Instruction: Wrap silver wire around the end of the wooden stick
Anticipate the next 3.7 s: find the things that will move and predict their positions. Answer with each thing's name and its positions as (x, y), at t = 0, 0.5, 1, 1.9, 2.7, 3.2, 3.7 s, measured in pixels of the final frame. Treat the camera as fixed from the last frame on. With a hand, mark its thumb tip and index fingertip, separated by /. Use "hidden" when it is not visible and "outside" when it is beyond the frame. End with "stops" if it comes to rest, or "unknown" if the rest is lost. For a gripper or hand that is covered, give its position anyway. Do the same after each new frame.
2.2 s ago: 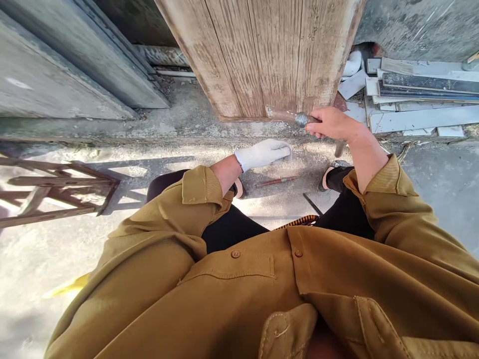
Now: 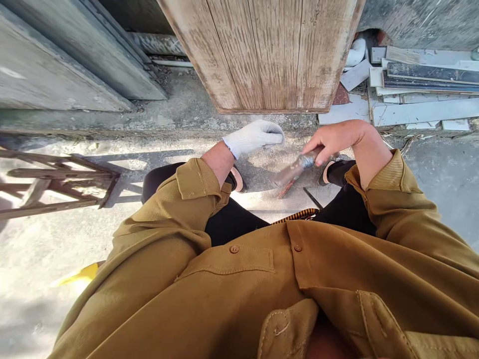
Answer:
light brown forked wooden stick with silver wire wrap: (307, 161) (307, 112) (303, 140) (296, 124) (294, 150) (306, 112) (297, 133)
reddish-brown straight wooden stick with silver wire wrap: (287, 187) (286, 184) (284, 177) hidden (286, 175) (285, 178) (282, 172)
left hand: (283, 142)/(282, 144) (292, 150)/(292, 156) (283, 137)/(284, 142) unknown
right hand: (316, 166)/(312, 164) (306, 121)/(309, 120) (302, 144)/(307, 143) (293, 136)/(300, 137) (297, 162)/(301, 158) (299, 121)/(307, 123) (295, 141)/(306, 139)

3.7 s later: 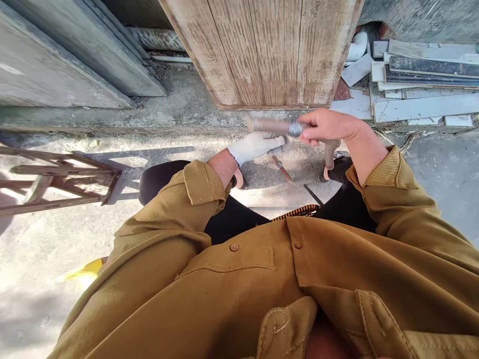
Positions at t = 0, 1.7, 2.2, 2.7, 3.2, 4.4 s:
light brown forked wooden stick with silver wire wrap: (297, 129) (307, 165) (304, 112) (305, 149) (303, 137) (289, 113)
reddish-brown straight wooden stick with silver wire wrap: (282, 169) (266, 151) (290, 173) (299, 183) hidden (298, 162)
left hand: (287, 142)/(283, 148) (282, 139)/(281, 144) (287, 152)/(284, 156) (287, 158)/(288, 159) unknown
right hand: (294, 136)/(306, 134) (317, 166)/(321, 164) (298, 124)/(305, 124) (309, 164)/(310, 158) (303, 149)/(307, 145) (274, 108)/(284, 119)

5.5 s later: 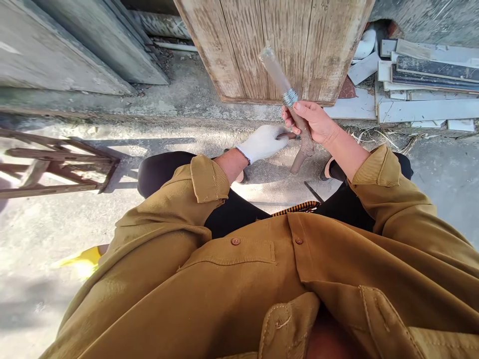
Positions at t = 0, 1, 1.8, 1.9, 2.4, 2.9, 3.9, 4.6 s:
light brown forked wooden stick with silver wire wrap: (293, 104) (312, 102) (309, 105) (307, 106) (292, 118) (299, 108) (302, 114) (294, 116)
reddish-brown straight wooden stick with silver wire wrap: (287, 137) (267, 67) (238, 68) (237, 70) (222, 72) (239, 76) (240, 120) (240, 124)
left hand: (289, 140)/(289, 142) (281, 109)/(281, 115) (289, 118)/(280, 117) (288, 118)/(280, 116) (286, 116)/(275, 115) (291, 126)/(278, 118) (280, 111)/(278, 110) (270, 104)/(270, 102)
right hand: (287, 95)/(287, 111) (298, 105)/(301, 109) (288, 114)/(299, 110) (287, 114)/(298, 110) (277, 129)/(284, 121) (286, 118)/(294, 111) (291, 125)/(297, 122) (277, 124)/(285, 124)

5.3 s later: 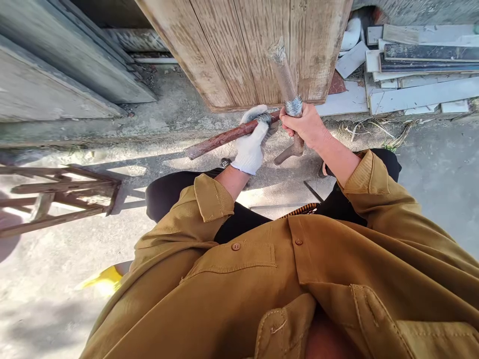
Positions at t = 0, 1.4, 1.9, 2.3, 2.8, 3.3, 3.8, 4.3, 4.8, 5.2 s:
light brown forked wooden stick with silver wire wrap: (294, 108) (285, 112) (287, 110) (289, 108) (281, 115) (278, 118) (284, 108) (314, 88) (292, 119) (295, 108)
reddish-brown straight wooden stick with silver wire wrap: (234, 134) (230, 130) (230, 131) (231, 129) (230, 130) (230, 128) (233, 128) (253, 137) (281, 177) (275, 200)
left hand: (264, 119)/(261, 110) (261, 110)/(257, 104) (263, 113)/(256, 103) (264, 113)/(258, 107) (259, 111)/(255, 104) (251, 107)/(259, 104) (256, 110)/(262, 106) (276, 143)/(272, 136) (267, 154)/(270, 151) (285, 133)/(282, 138)
right hand: (270, 117)/(280, 116) (265, 121)/(277, 118) (268, 118)/(278, 115) (269, 119)/(279, 116) (263, 122)/(271, 121) (264, 124)/(269, 123) (266, 116)/(271, 116) (292, 102)/(302, 100) (277, 137)/(286, 126) (278, 123)/(291, 116)

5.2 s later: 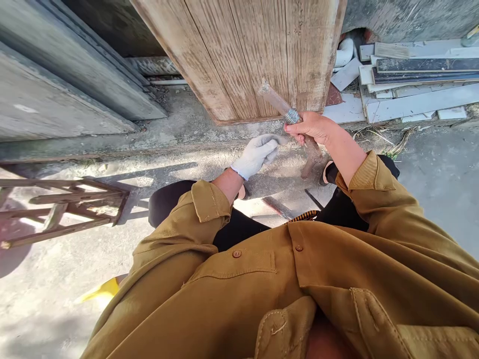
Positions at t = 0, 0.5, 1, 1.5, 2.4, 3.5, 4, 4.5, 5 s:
light brown forked wooden stick with silver wire wrap: (293, 119) (291, 123) (296, 135) (293, 112) (299, 153) (293, 160) (298, 133) (292, 129) (295, 164)
reddish-brown straight wooden stick with silver wire wrap: (275, 207) (277, 208) (278, 201) (279, 194) (280, 193) (274, 193) (285, 184) (288, 184) (297, 185)
left hand: (284, 142)/(282, 147) (283, 156)/(285, 159) unknown
right hand: (277, 133)/(290, 126) (286, 135)/(295, 131) (296, 151)/(301, 145) (286, 122)/(295, 125) (306, 154)/(308, 153) (298, 166)/(299, 165) (300, 137)/(304, 138) (293, 139)/(298, 142) (303, 165)/(306, 165)

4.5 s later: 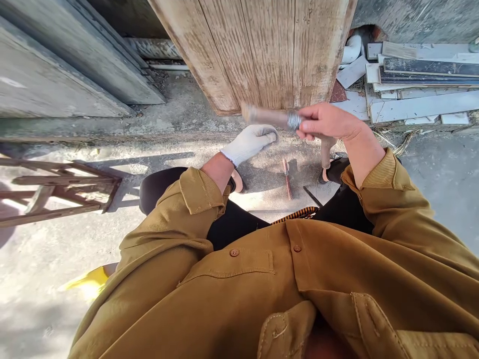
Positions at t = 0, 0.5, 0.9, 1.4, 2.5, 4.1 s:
light brown forked wooden stick with silver wire wrap: (295, 122) (296, 159) (299, 111) (297, 167) (291, 155) (296, 172)
reddish-brown straight wooden stick with silver wire wrap: (287, 179) (296, 181) (296, 177) (296, 183) (293, 178) (287, 161)
left hand: (271, 135)/(275, 146) (278, 147)/(279, 151) (281, 143)/(281, 147) (285, 159)/(283, 163) (281, 146)/(279, 150) (284, 153)/(284, 157)
right hand: (295, 132)/(300, 136) (303, 161)/(306, 161) (294, 124)/(304, 128) (302, 168)/(308, 167) (290, 148)/(302, 147) (307, 175)/(308, 172)

